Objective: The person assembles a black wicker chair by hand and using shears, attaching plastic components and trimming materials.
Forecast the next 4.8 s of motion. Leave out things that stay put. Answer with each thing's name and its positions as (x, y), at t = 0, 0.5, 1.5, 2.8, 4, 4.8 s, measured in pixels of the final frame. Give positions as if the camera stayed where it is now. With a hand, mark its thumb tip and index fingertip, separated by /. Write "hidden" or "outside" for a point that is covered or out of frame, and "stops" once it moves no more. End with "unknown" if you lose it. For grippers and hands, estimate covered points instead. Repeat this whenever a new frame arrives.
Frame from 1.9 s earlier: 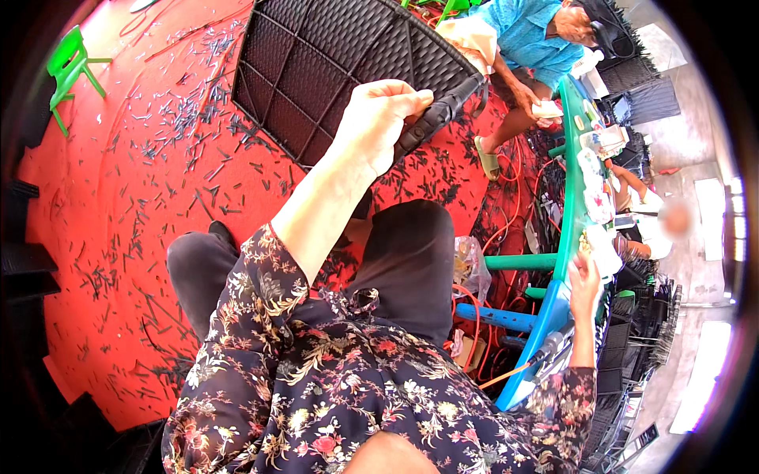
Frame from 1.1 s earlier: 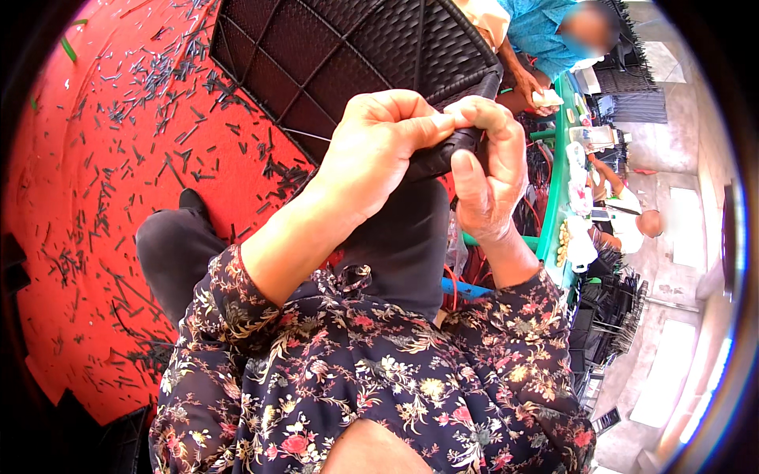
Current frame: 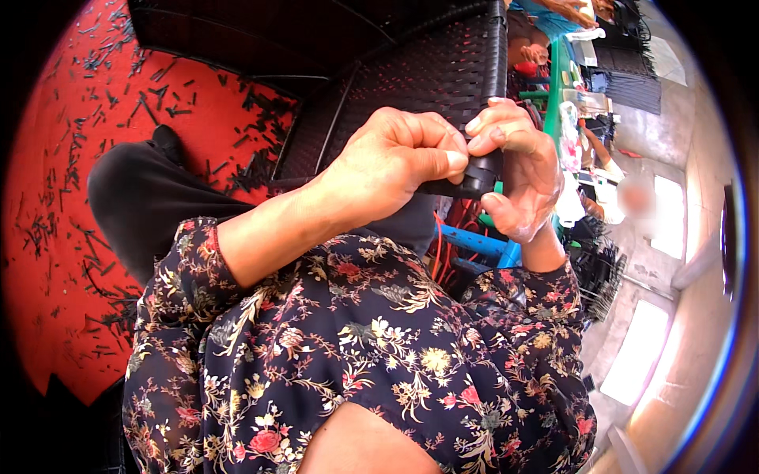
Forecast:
black wicker chair: (362, 77) (353, 107) (353, 112) (393, 103) (393, 110) (391, 115)
left hand: (459, 160)/(460, 174) (446, 200)/(445, 208) (452, 223)/(458, 195) (526, 211)/(528, 182) stops
right hand: (479, 192)/(490, 140) (474, 202)/(470, 190) (490, 201)/(499, 201) (558, 184)/(566, 176) (566, 200)/(554, 182) (567, 197)/(557, 186)

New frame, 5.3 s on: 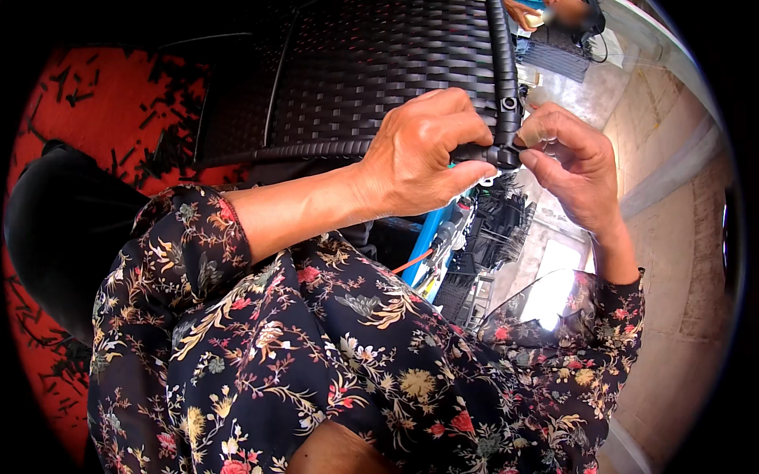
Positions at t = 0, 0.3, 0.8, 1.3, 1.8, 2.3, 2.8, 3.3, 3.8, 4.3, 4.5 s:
black wicker chair: (344, 69) (345, 72) (344, 72) (337, 70) (346, 68) (340, 78) (355, 66) (355, 71) (373, 65) (356, 47) (352, 48)
left hand: (478, 167)/(481, 142) (476, 168)/(479, 143) (472, 166)/(477, 141) (469, 160)/(475, 137) (473, 160)/(480, 138) (466, 164)/(475, 144) (483, 161)/(500, 142) (479, 160)/(494, 145) (492, 141)/(492, 140) (461, 137)/(456, 138) (461, 134)/(454, 137)
right hand: (526, 153)/(522, 144) (522, 151)/(519, 146) (519, 150)/(516, 133) (515, 147)/(510, 136) (528, 148)/(519, 138) (520, 151)/(509, 145) (535, 145)/(526, 135) (519, 144)/(515, 137) (527, 137)/(518, 124) (500, 143)/(498, 109) (496, 143)/(493, 117)

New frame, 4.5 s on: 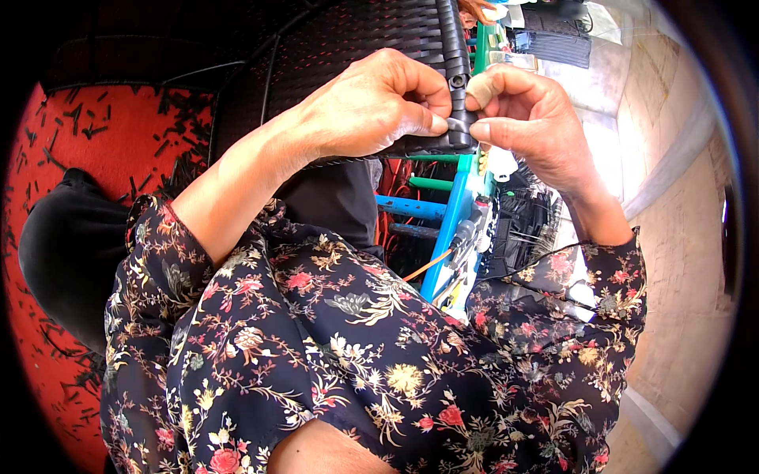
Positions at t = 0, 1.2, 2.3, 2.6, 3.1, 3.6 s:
black wicker chair: (314, 62) (312, 72) (326, 74) (326, 64) (307, 48) (284, 65)
left hand: (436, 126)/(430, 130) (448, 141)/(435, 112) (462, 141)/(452, 111) (408, 141)/(415, 117) (326, 147)/(328, 132) (287, 181)/(285, 164)
right hand: (472, 128)/(464, 102) (490, 128)/(481, 110) (492, 113)/(485, 86) (521, 65)/(512, 42) outside outside

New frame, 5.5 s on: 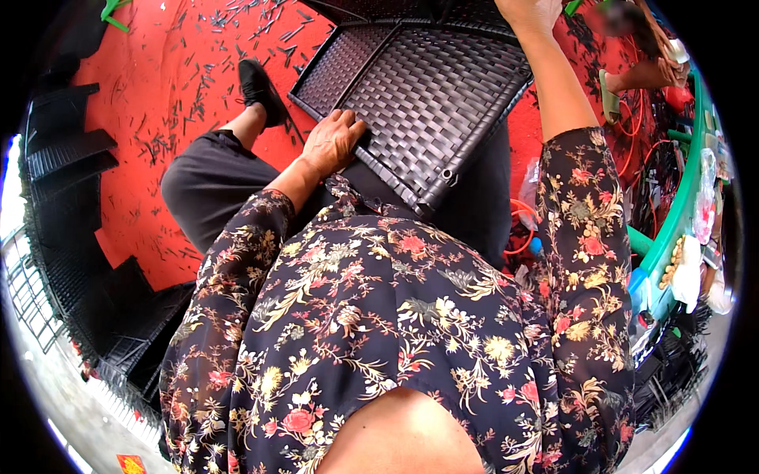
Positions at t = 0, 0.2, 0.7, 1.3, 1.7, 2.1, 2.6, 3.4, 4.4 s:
black wicker chair: (409, 77) (414, 86) (347, 50) (408, 45) (408, 45) (408, 45) (340, 73) (365, 101) (369, 108)
steel cutting blade: hidden hidden hidden hidden hidden (603, 297) (631, 200) (464, 177) (458, 180)
left hand: (353, 139)/(358, 130) (364, 151)/(368, 143) (322, 156)/(328, 143) (325, 146)/(347, 102) outside outside (370, 151)/(372, 126) (412, 186)/(403, 161) (411, 184)/(412, 170)
right hand: outside outside (664, 206)/(667, 190) (619, 315)/(615, 317) (600, 331)/(600, 332) (606, 299)/(613, 294) (635, 214)/(635, 196) (517, 192)/(483, 174) (502, 193)/(471, 180)

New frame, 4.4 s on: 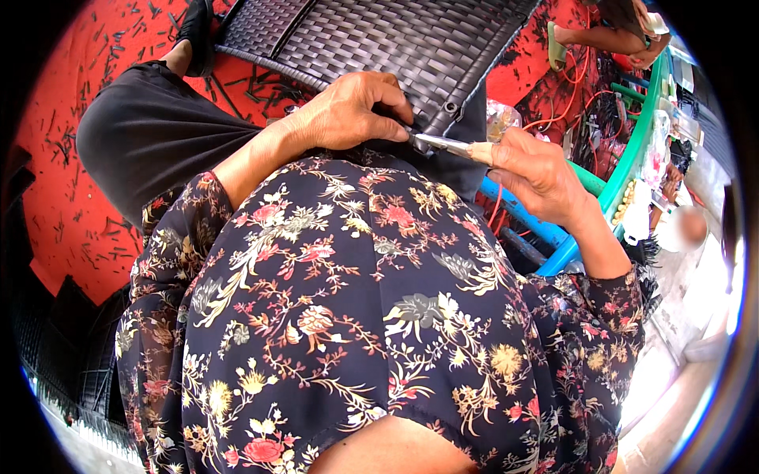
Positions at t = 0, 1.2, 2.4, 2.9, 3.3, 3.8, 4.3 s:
black wicker chair: (374, 41) (367, 38) (356, 35) (359, 37) (355, 41) (362, 33) (382, 33)
steel cutting blade: (457, 147) (469, 105) (454, 89) (457, 89) (457, 87) (468, 77) (492, 88)
left hand: (398, 136)/(403, 121) (397, 131)/(404, 116) (384, 132)/(392, 118) (378, 136)/(378, 119) (388, 129)/(382, 130) (410, 134)/(399, 139) (437, 145)/(430, 145)
right hand: (499, 175)/(473, 151) (442, 146)/(449, 127) (417, 128)/(426, 116) (418, 124)/(424, 114) (418, 122)/(430, 106) (432, 124)/(448, 95) (459, 133)/(475, 102)

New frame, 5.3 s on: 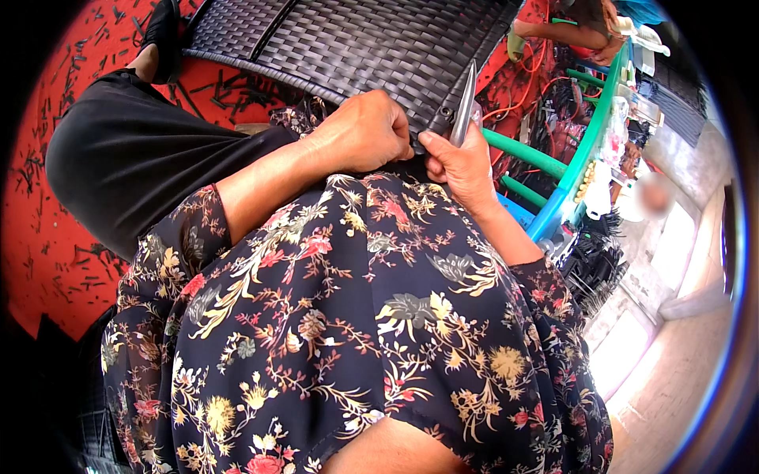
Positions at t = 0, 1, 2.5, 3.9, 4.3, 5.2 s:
right hand: (423, 133)/(437, 126) (438, 139)/(460, 135) (432, 144)/(444, 141) (435, 146)/(433, 146) (425, 146)/(426, 149) (430, 133)/(425, 142)

